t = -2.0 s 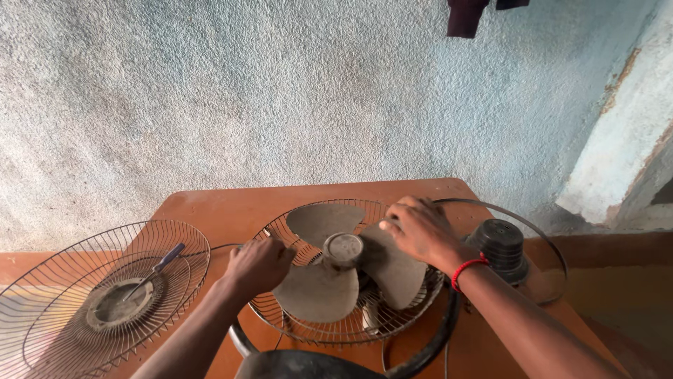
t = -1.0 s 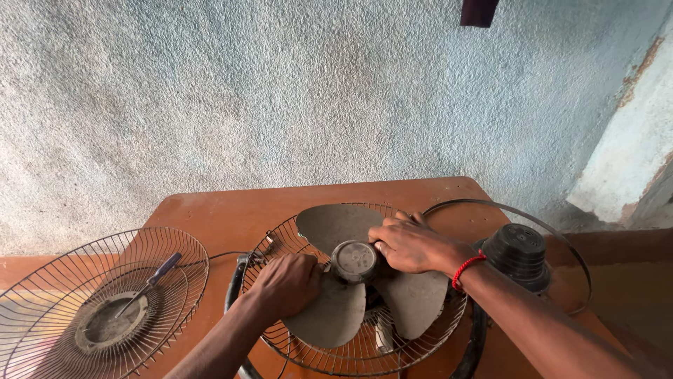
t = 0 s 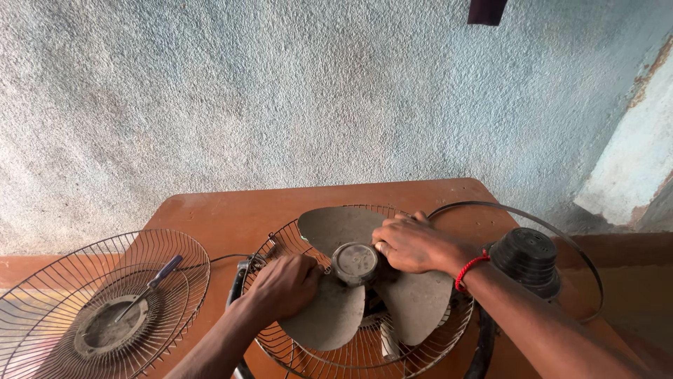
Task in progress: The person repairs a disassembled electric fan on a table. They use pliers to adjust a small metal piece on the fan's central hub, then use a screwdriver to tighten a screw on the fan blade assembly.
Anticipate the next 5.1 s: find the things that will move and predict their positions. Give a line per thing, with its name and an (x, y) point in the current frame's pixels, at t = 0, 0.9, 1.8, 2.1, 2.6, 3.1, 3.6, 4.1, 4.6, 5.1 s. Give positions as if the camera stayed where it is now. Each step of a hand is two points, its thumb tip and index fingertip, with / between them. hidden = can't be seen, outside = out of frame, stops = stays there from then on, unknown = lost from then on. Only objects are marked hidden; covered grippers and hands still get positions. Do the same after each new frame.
table fan with grey blades and rear wire guard: (355, 274) (353, 274) (348, 277) (346, 280) (347, 283) (345, 280) (346, 281) (346, 289) stops
left hand: (319, 268)/(306, 282) (318, 266)/(298, 280) (311, 269)/(305, 265) (291, 262)/(280, 265) (262, 284)/(239, 303) (246, 282)/(237, 300) (246, 277)/(244, 294) (255, 283)/(236, 290) (359, 328)/(348, 251) (351, 317)/(354, 254)
right hand: (380, 246)/(381, 250) (378, 249)/(380, 249) (418, 234)/(421, 229) (448, 244)/(458, 234) (450, 268)/(435, 274) (438, 256)/(435, 259) (439, 262)/(438, 268) (450, 271)/(446, 277) (448, 281)/(448, 291) (440, 292)/(434, 310)

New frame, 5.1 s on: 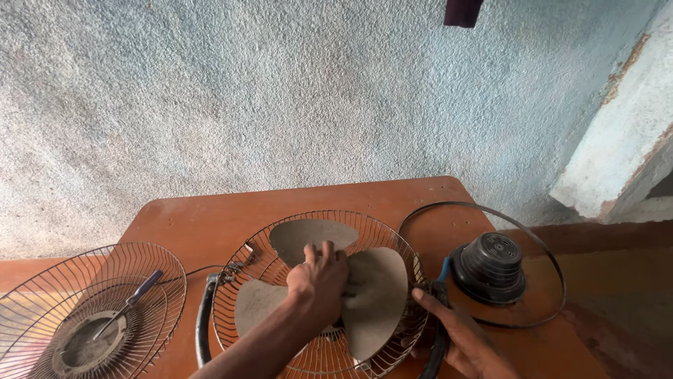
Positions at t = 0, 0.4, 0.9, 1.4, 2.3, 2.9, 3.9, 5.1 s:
table fan with grey blades and rear wire guard: (326, 292) (326, 293) (317, 286) (309, 249) (286, 212) (293, 239) (296, 251) (299, 249)
round metal motor end cap: hidden hidden hidden hidden (331, 188) (340, 232) hidden (381, 278)
left hand: (329, 316)/(333, 253) (324, 308)/(323, 261) (317, 300)/(309, 254) (315, 271)/(296, 211) (297, 235)/(264, 182) (304, 266)/(254, 223) (305, 292)/(257, 236) (308, 295)/(265, 242)
right hand: (417, 288)/(413, 305) (418, 299)/(420, 305) (410, 290)/(417, 300) (413, 246)/(424, 261) (378, 261)/(393, 242) (387, 289)/(391, 285) (356, 231)/(351, 223) (352, 244)/(334, 209)

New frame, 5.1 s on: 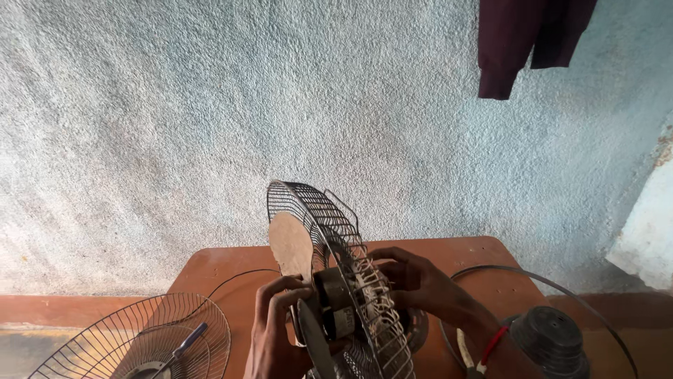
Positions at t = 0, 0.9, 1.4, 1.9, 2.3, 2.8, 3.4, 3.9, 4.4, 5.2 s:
left hand: (342, 340)/(307, 286) (338, 339)/(303, 290) (319, 341)/(307, 284) (324, 338)/(315, 286) (328, 335)/(309, 275) (316, 331)/(304, 284) (310, 334)/(306, 303) (313, 330)/(305, 317) (307, 308)/(291, 296) (318, 342)/(297, 276)
right hand: (385, 293)/(368, 258) (386, 298)/(364, 258) (383, 292)/(367, 256) (387, 298)/(364, 266) (380, 284)/(364, 259) (379, 278)/(368, 262) (374, 267)/(373, 277) (371, 260)/(385, 291) (373, 280)/(359, 273) (366, 254)/(356, 283)

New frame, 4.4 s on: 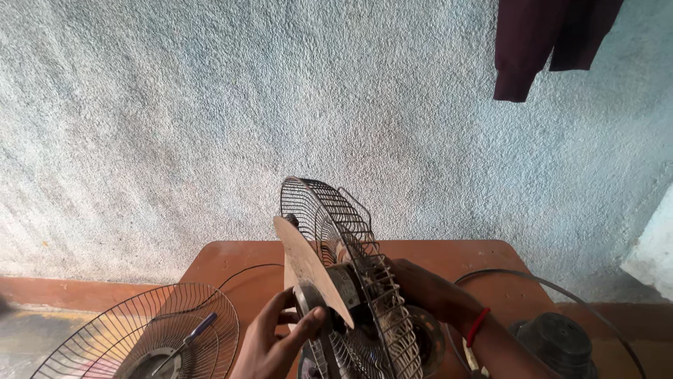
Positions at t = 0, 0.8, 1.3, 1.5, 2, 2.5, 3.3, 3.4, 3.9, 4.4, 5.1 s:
round metal motor end cap: (422, 339) (431, 345) (432, 344) (430, 342) (429, 341) (417, 334) (408, 325) (408, 325) (418, 341) (420, 352) (422, 339)
left hand: (317, 307)/(301, 294) (327, 341)/(309, 275) (311, 349)/(289, 291) (294, 330)/(297, 296) (313, 294)/(319, 313) (310, 290)/(317, 307) (306, 287)/(313, 303) (307, 287)/(314, 305) (309, 291)/(319, 308) (318, 306)/(306, 295) (313, 303)/(308, 290)
right hand: (385, 282)/(371, 274) (378, 256)/(366, 284) (377, 260)/(371, 280) (376, 266)/(371, 276) (378, 258)/(365, 279) (384, 256)/(371, 273) (384, 252)/(376, 267) (385, 253)/(366, 251) (379, 266)/(365, 251) (385, 281)/(376, 260) (374, 259)/(376, 256)

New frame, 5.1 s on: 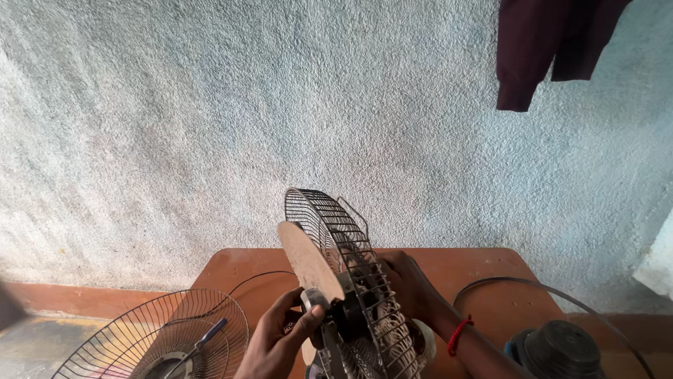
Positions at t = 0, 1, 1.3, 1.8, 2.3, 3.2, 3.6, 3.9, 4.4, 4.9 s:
round metal motor end cap: (423, 342) (428, 342) (426, 348) (423, 354) (424, 352) (430, 352) stops
left hand: (316, 306)/(311, 295) (338, 331)/(316, 276) (334, 348)/(320, 288) (314, 344)/(302, 292) (318, 296)/(320, 308) (330, 348)/(316, 286) (325, 350)/(315, 286) (326, 351)/(316, 289) (321, 352)/(314, 288) (294, 297)/(307, 306)
right hand: (376, 264)/(378, 262) (387, 280)/(379, 266) (375, 263)/(380, 275) (384, 272)/(373, 257) (374, 259)/(376, 270) (393, 302)/(379, 270) (380, 294)/(369, 259) (383, 258)/(381, 282) (394, 263)/(374, 269) (378, 277)/(361, 257)

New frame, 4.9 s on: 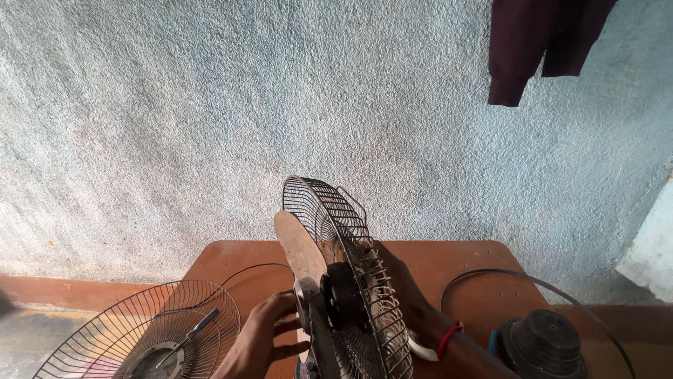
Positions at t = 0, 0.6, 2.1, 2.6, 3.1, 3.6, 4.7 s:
left hand: (286, 288)/(299, 298) (297, 290)/(301, 290) (315, 307)/(303, 284) (314, 302)/(298, 280) (304, 290)/(315, 298) (329, 321)/(310, 271) (310, 329)/(328, 305)
right hand: (371, 269)/(354, 250) (389, 261)/(367, 249) (364, 250)/(375, 267) (375, 278)/(369, 253) (384, 271)/(374, 252) (387, 280)/(376, 255) (389, 290)/(373, 265)

